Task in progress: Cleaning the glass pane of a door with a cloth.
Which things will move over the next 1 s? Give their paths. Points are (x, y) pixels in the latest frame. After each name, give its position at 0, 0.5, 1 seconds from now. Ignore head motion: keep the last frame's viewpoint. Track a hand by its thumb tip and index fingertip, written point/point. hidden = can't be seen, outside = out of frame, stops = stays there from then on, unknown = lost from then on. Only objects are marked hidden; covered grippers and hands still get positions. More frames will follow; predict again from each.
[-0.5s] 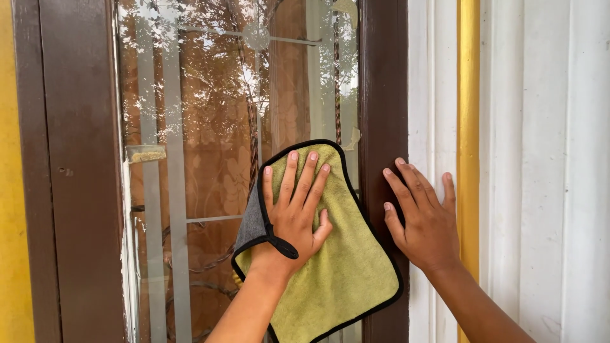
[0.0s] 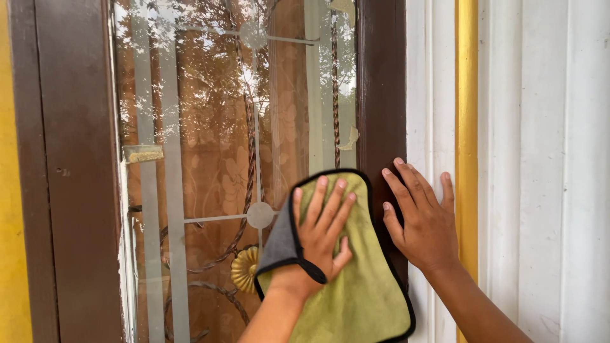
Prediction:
green microfiber cloth with black trim: (338, 267) (268, 235) (204, 222)
left hand: (344, 235)/(346, 188) (279, 200)/(280, 150) (237, 181)/(226, 132)

